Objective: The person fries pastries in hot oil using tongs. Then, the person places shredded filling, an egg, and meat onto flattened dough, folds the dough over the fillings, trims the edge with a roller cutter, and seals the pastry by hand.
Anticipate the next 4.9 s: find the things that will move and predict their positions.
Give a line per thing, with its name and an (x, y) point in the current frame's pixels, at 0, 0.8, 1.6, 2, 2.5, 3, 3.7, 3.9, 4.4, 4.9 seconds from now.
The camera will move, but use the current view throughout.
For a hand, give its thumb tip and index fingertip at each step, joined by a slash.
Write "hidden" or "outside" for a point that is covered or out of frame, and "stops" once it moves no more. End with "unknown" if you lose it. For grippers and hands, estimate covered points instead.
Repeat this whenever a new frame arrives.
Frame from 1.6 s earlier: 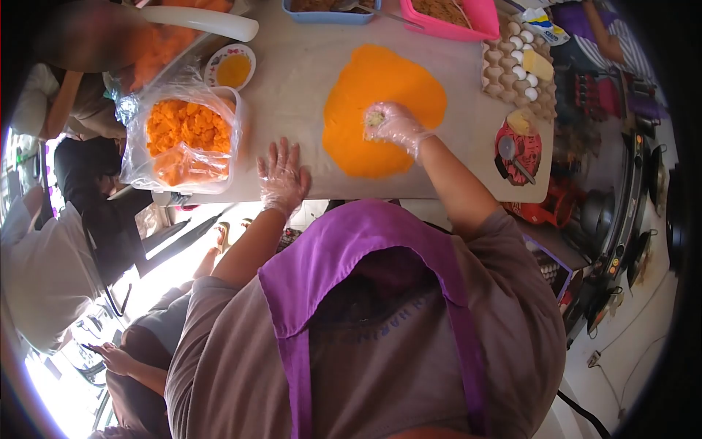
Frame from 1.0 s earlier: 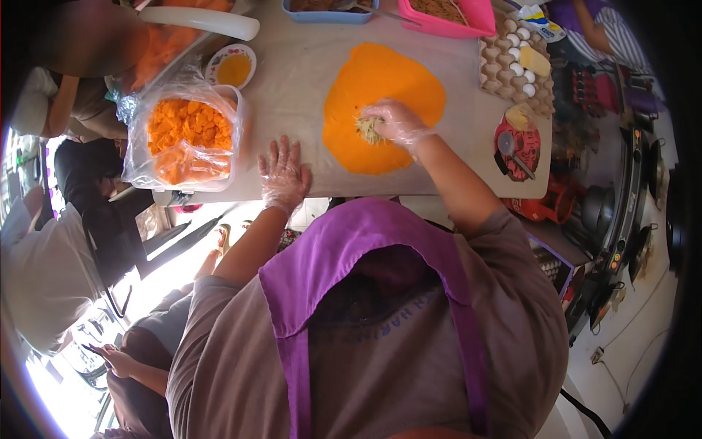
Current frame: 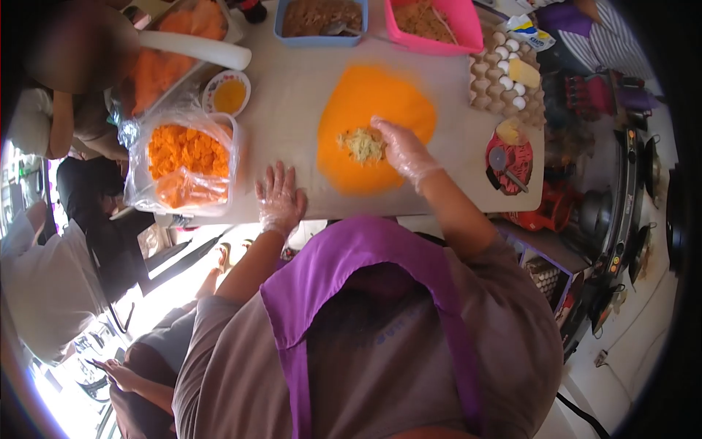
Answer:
small clump of shredded filling: hidden (425, 10) (408, 79) (363, 137) hidden hidden hidden hidden hidden hidden
left hand: (299, 192)/(288, 168) (300, 195)/(291, 168) (299, 193)/(289, 169) (298, 193)/(289, 168) (299, 195)/(289, 171) (296, 196)/(288, 171) (270, 181)/(259, 165) (266, 170)/(266, 155) (343, 162)/(341, 139) (351, 164)/(343, 138)
right hand: (368, 142)/(368, 127) (412, 16)/(415, 12) (405, 86)/(399, 78) (364, 142)/(361, 135) (339, 144)/(337, 136) (349, 138)/(354, 126) (373, 137)/(372, 133) (375, 136)/(380, 134) (393, 150)/(390, 142) (384, 154)/(373, 139)

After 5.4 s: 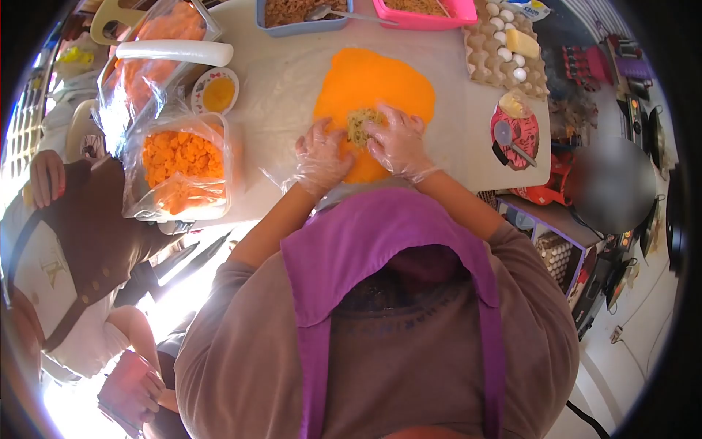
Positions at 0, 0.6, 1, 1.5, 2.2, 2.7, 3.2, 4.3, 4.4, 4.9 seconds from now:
pinch of shredded filling: hidden hidden hidden hidden hidden outside (379, 95) hidden hidden hidden
left hand: (351, 154)/(344, 132) (351, 148)/(353, 121) (355, 150)/(362, 125) (347, 125)/(345, 111) (315, 113)/(320, 107) (323, 114)/(325, 109) (323, 125)/(323, 118) (335, 143)/(342, 120) (332, 142)/(338, 121) (340, 142)/(341, 115)
right hand: (372, 145)/(365, 127) (367, 147)/(365, 129) (369, 149)/(367, 132) (389, 122)/(379, 108) outside/(390, 7) outside (389, 97)/(387, 95) (390, 95)/(385, 88) (388, 104)/(378, 93) (402, 86)/(396, 76)

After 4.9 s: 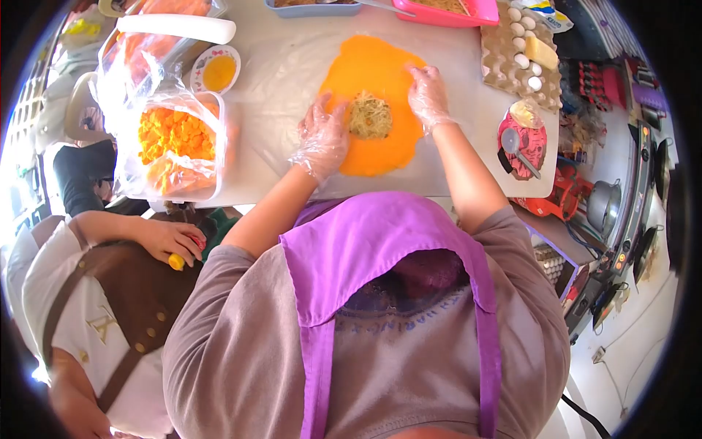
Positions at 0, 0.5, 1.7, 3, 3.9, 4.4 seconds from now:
left hand: (340, 132)/(345, 104) (343, 121)/(346, 92) (363, 143)/(366, 111) (344, 116)/(348, 94) (346, 117)/(347, 102) (327, 120)/(325, 103)
right hand: (411, 80)/(406, 69) (398, 94)/(383, 87) (375, 140)/(373, 119) (376, 114)/(365, 92) (390, 125)/(387, 117) (531, 77)/(537, 80)

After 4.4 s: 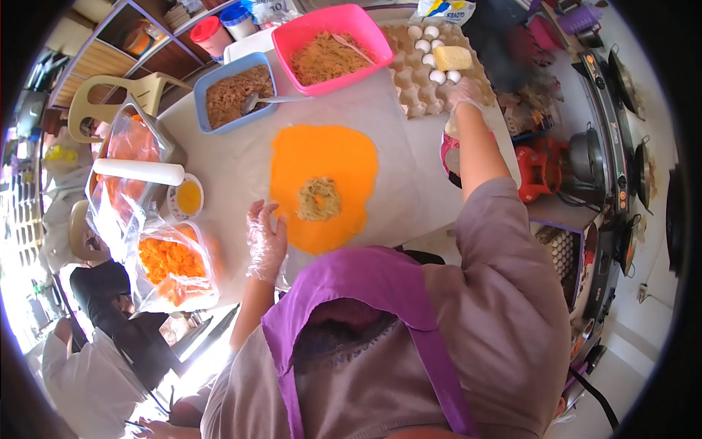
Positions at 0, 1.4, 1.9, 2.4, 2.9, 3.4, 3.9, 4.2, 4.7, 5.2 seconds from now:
white egg: hidden (153, 196) (244, 179) (310, 187) (314, 196) (316, 193) (314, 193) (313, 193) (305, 192) (281, 257)
left hand: (280, 218)/(274, 205) (187, 191)/(167, 168) (236, 190)/(235, 169) (310, 200)/(306, 180) (314, 208)/(309, 187) (315, 203)/(314, 187) (308, 201)/(306, 185) (307, 202)/(304, 185) (300, 198)/(301, 183) (274, 265)/(275, 243)
right hand: (453, 86)/(461, 85) (145, 185)/(132, 171) (243, 167)/(241, 168) (313, 198)/(305, 175) (316, 207)/(306, 186) (316, 203)/(309, 182) (323, 201)/(309, 184) (325, 200)/(310, 182) (310, 191)/(302, 177) (348, 174)/(342, 164)

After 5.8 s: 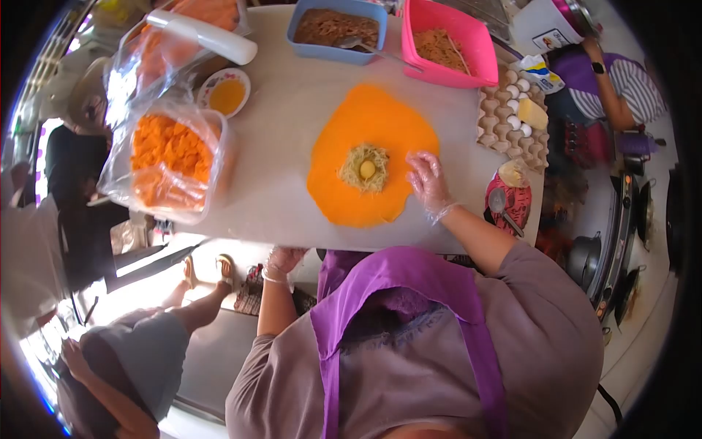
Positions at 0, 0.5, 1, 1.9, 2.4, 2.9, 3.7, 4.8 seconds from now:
metal spoon: (373, 49) (373, 49) (373, 49) (365, 25) (343, 22) (318, 30) (360, 56) (401, 157)
spoonful of ground meat: hidden hidden hidden hidden hidden (310, 27) (344, 41) (368, 172)
left hand: (298, 235)/(303, 225) (320, 194)/(318, 189) (315, 227)/(315, 218) (279, 202)/(273, 200) (281, 182)/(282, 167) stops
right hand: (410, 173)/(411, 158) (412, 175)/(412, 160) (423, 160)/(425, 143) (373, 17)/(381, 39) (347, 33)/(346, 34) (319, 43)/(319, 48) (370, 73)/(365, 66) (416, 172)/(413, 156)

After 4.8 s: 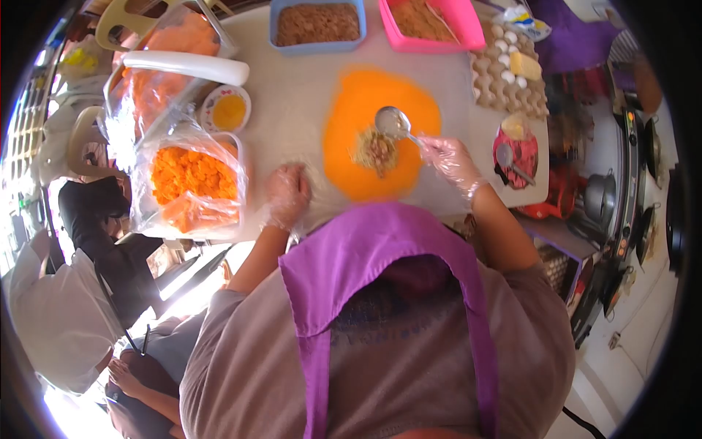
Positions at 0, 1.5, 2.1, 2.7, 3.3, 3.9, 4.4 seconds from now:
metal spoon: (407, 133) (286, 26) (287, 29) (287, 32) (315, 32) (410, 147) (409, 142)
spoonful of ground meat: hidden hidden hidden (273, 26) (292, 20) (384, 144) (380, 147)
right hand: (423, 146)/(418, 131) (299, 39)/(298, 41) (290, 48)/(294, 46) (284, 47)/(284, 46) (327, 44)/(322, 38) (427, 162)/(416, 143) (432, 163)/(420, 143)

